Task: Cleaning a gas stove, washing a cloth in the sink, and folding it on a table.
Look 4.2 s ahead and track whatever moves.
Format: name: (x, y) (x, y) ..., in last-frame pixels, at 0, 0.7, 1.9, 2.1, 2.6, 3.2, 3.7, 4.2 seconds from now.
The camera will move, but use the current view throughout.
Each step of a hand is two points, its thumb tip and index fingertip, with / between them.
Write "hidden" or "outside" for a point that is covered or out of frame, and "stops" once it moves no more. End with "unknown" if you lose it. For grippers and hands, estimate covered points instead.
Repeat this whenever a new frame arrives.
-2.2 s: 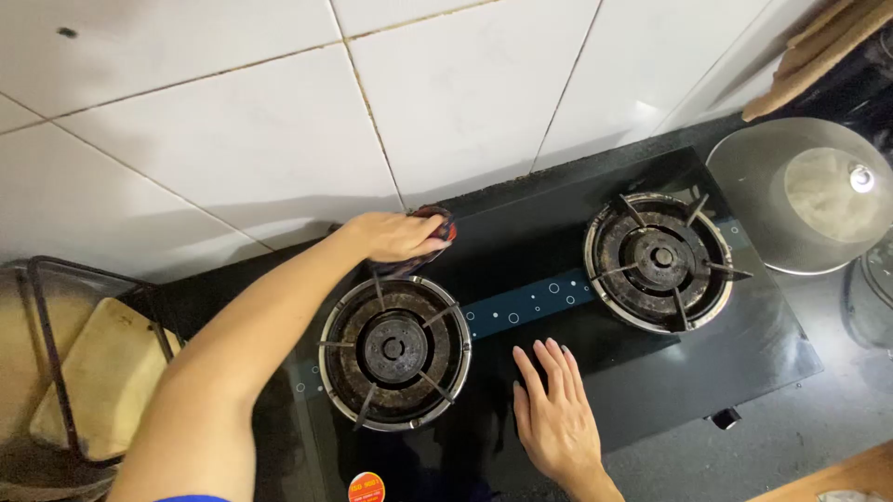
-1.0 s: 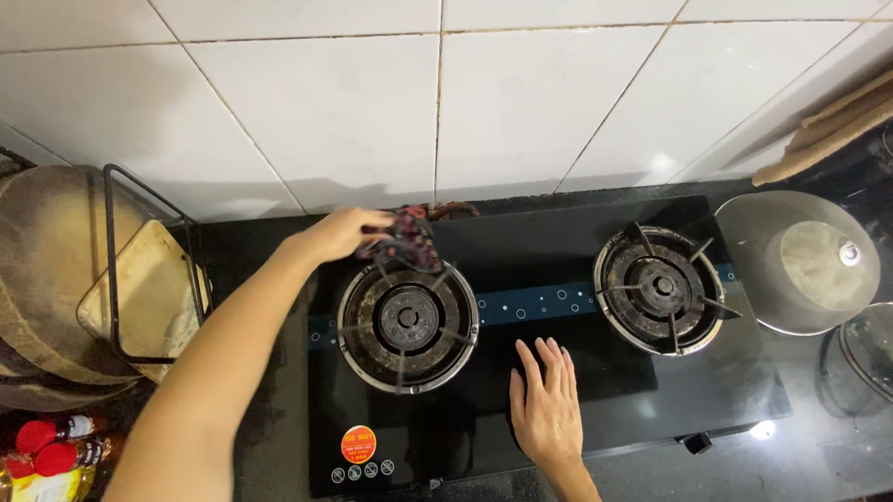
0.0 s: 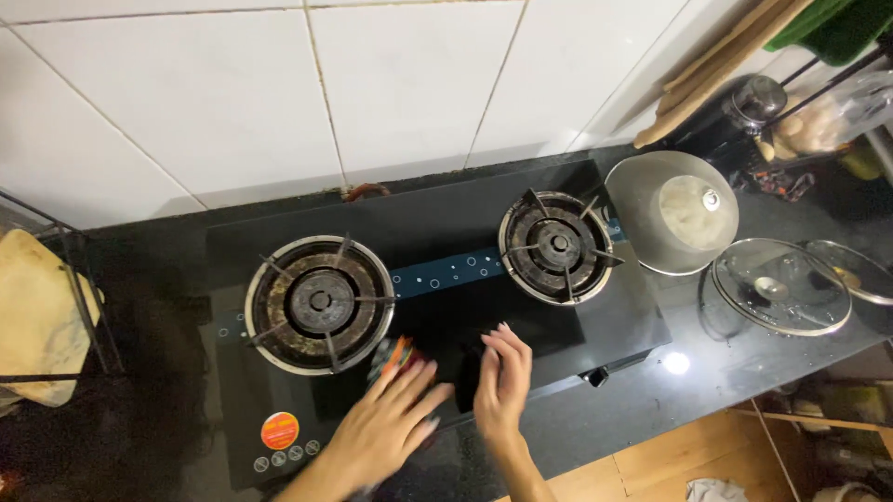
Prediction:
multicolored striped wiping cloth: (393, 365) (529, 323) (694, 347) (528, 414) (611, 357) (612, 345) (551, 366) (404, 373)
left hand: (433, 426)/(445, 383) (522, 342)/(529, 315) (386, 407)/(389, 384) (380, 404)/(384, 383) (383, 409)/(400, 383) (390, 407)/(405, 379) (381, 399)/(396, 372) (300, 388)/(310, 368)
right hand: (485, 352)/(480, 339) (541, 360)/(533, 330) (651, 339)/(668, 324) (510, 424)/(523, 409) (582, 354)/(596, 347) (581, 340)/(601, 330) (553, 368)/(554, 355) (416, 403)/(402, 382)

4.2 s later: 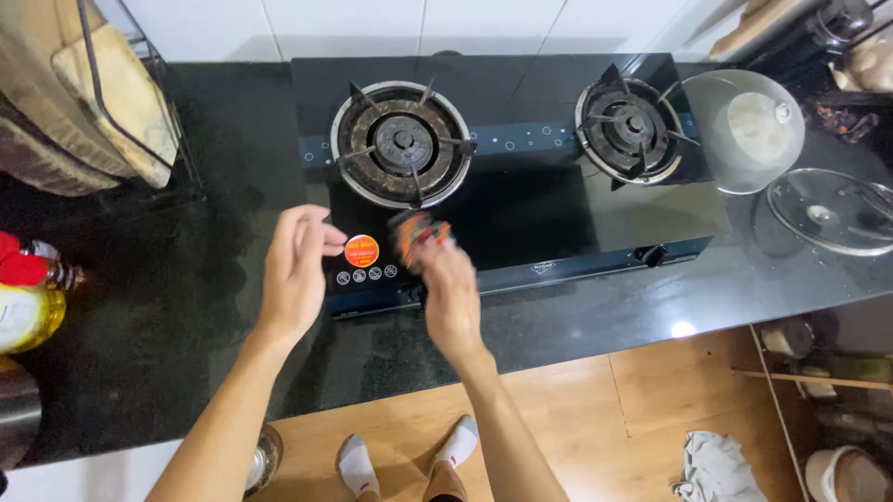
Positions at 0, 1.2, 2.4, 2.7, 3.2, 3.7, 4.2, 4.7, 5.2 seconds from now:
multicolored striped wiping cloth: (423, 240) (520, 344) (631, 303) (630, 300) (809, 266) (815, 280) (785, 254) (771, 237) (768, 233)
large glass pot lid: (830, 212) (830, 212) (830, 212) (830, 212) (830, 212) (829, 211) (844, 205) (872, 199) (817, 219)
left hand: (326, 224)/(334, 216) (326, 289)/(349, 268) (568, 245)/(571, 224) (526, 252)/(527, 233) (729, 244)/(722, 255) (760, 248)/(724, 229) (765, 247)/(726, 220) (792, 236)/(753, 208) (765, 260)/(730, 224)
right hand: (430, 271)/(420, 247) (508, 347)/(514, 340) (584, 311)/(590, 308) (599, 306)/(619, 284) (771, 261)/(804, 254) (776, 287)/(798, 263) (747, 266)/(762, 239) (738, 253)/(744, 228) (737, 258)/(756, 222)

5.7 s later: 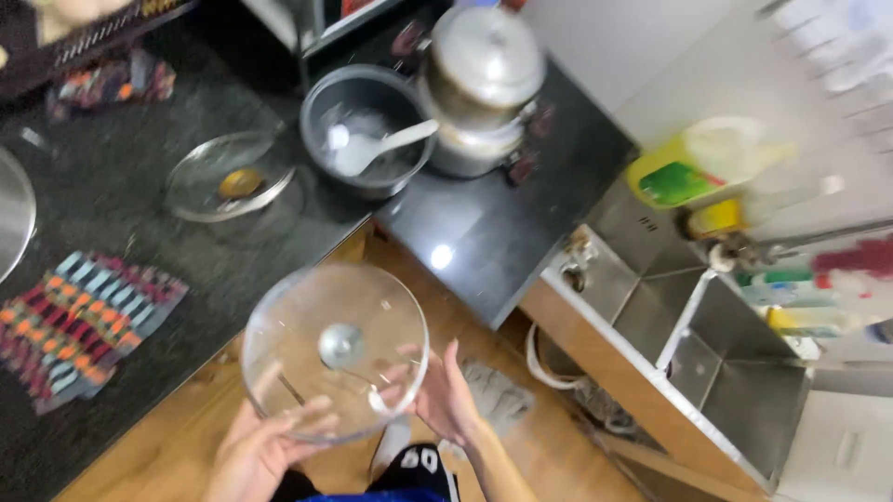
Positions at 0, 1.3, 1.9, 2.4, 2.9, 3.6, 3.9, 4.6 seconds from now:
multicolored striped wiping cloth: (87, 326) (87, 326) (87, 326) (87, 326) hidden hidden hidden (172, 279)
large glass pot lid: (335, 351) (522, 101) (541, 104) (545, 93) (522, 67) stops
small glass lid with a brass-colored center: (232, 177) (266, 227) (268, 246) (222, 253) (232, 45) outside outside hidden
left hand: (287, 416)/(277, 362) (306, 248)/(239, 253) (295, 265)/(257, 267) (239, 273)/(212, 272) (182, 55)/(177, 36) outside outside (92, 286)/(77, 280)
right hand: (452, 344)/(398, 348) (509, 102)/(531, 99) (503, 122)/(528, 110) (519, 125)/(536, 100) (517, 127)/(530, 108) unknown

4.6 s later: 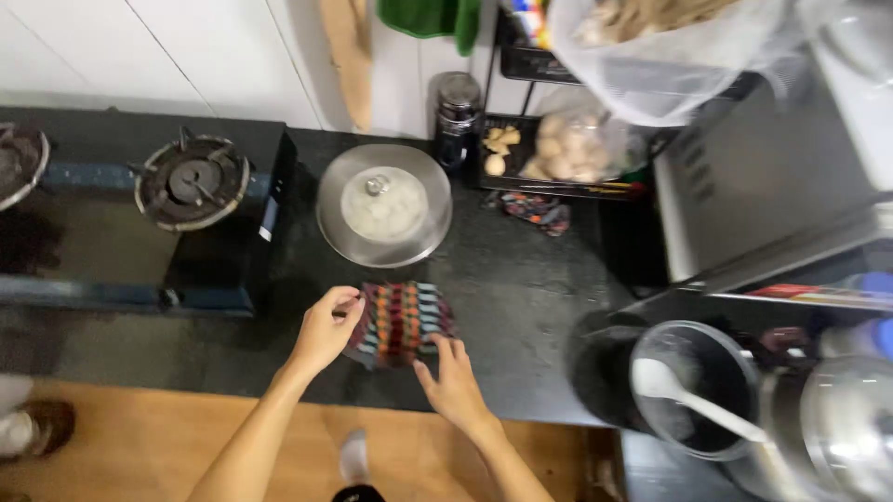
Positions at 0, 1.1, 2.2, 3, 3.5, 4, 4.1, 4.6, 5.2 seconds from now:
multicolored striped wiping cloth: (400, 323) (528, 288) (398, 339) (440, 329) (449, 284) (362, 336) (418, 322) (472, 233) (382, 337)
metal mesh food cover: (384, 205) (384, 205) (384, 205) (370, 215) (367, 215) (371, 215) (369, 216) (366, 217) (364, 226)
left hand: (364, 307)/(361, 296) (298, 272)/(296, 262) (301, 270)/(294, 255) (369, 214)/(370, 198) (354, 205)/(360, 198) (353, 206)/(361, 198) (352, 205)/(360, 199) (358, 214)/(367, 206) (364, 215)/(369, 208)
right hand: (419, 364)/(432, 337) (497, 294)/(535, 282) (381, 341)/(399, 315) (416, 328)/(440, 303) (424, 285)/(442, 263) (354, 340)/(353, 308) (399, 323)/(402, 295) (488, 226)/(479, 224) (416, 328)/(397, 326)

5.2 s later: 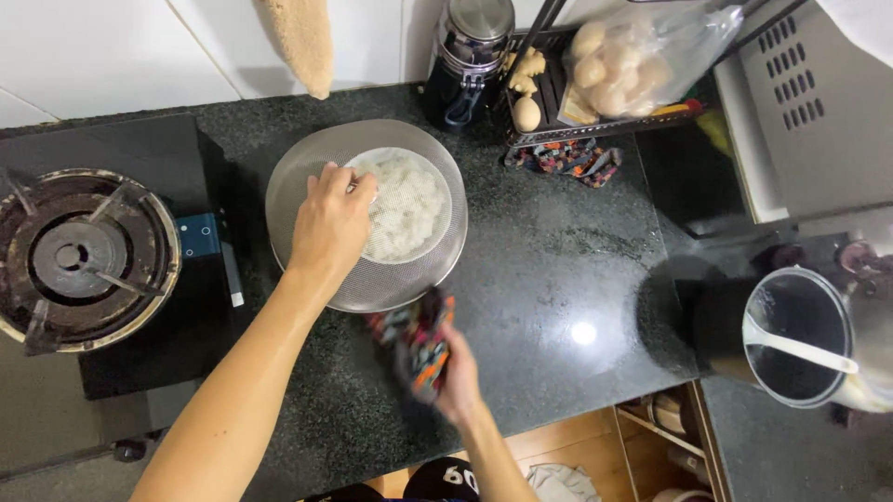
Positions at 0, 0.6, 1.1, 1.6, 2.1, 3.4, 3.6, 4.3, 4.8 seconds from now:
multicolored striped wiping cloth: (414, 343) (485, 292) (507, 323) (586, 372) (571, 315) (644, 197) (568, 191) (544, 255) (575, 306)
crumpled multicolored cloth: (565, 159) (565, 159) (565, 159) (565, 159) (565, 159) (565, 159) (528, 195) (484, 248) (482, 231)
left hand: (361, 199)/(367, 188) (372, 212)/(363, 190) (309, 325)/(297, 327) (458, 343)/(457, 332) (495, 324)/(494, 308) (499, 323)/(496, 308) (499, 322)/(497, 307) (494, 321)/(493, 307) (493, 316)/(492, 303)
right hand: (452, 323)/(426, 322) (456, 323)/(468, 288) (457, 337)/(472, 311) (549, 382)/(567, 350) (561, 339)/(570, 303) (617, 190)/(638, 170) (546, 210)/(546, 177) (554, 275)/(556, 241) (573, 323)/(582, 287)

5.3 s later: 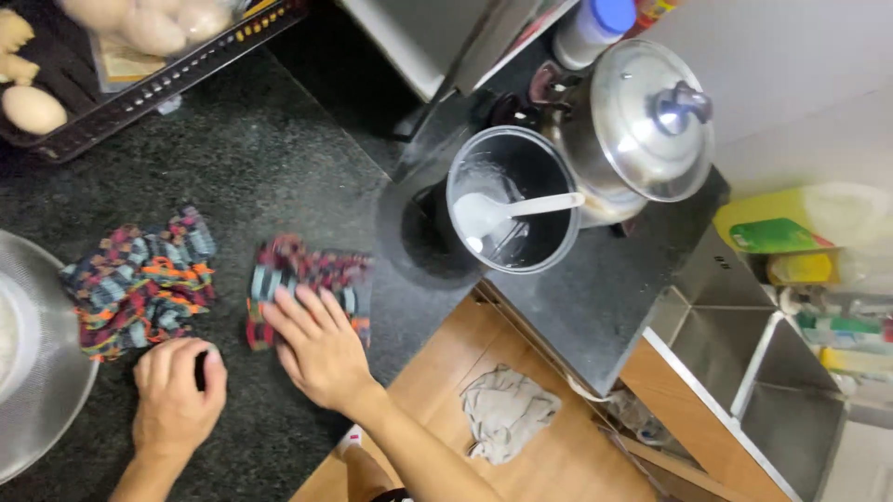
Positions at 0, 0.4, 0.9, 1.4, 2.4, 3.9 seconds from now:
multicolored striped wiping cloth: (308, 293) (499, 339) (556, 280) (531, 272) (552, 219) (570, 211)
left hand: (215, 355)/(203, 342) (197, 337)/(182, 339) (322, 369)/(317, 359) (425, 378)/(422, 369) (474, 279)/(472, 272) (502, 269)/(498, 249)
right hand: (285, 344)/(271, 301) (519, 353)/(514, 335) (574, 306)/(596, 287) (587, 300)/(625, 295) (544, 225)/(563, 205) (549, 214)/(565, 195)

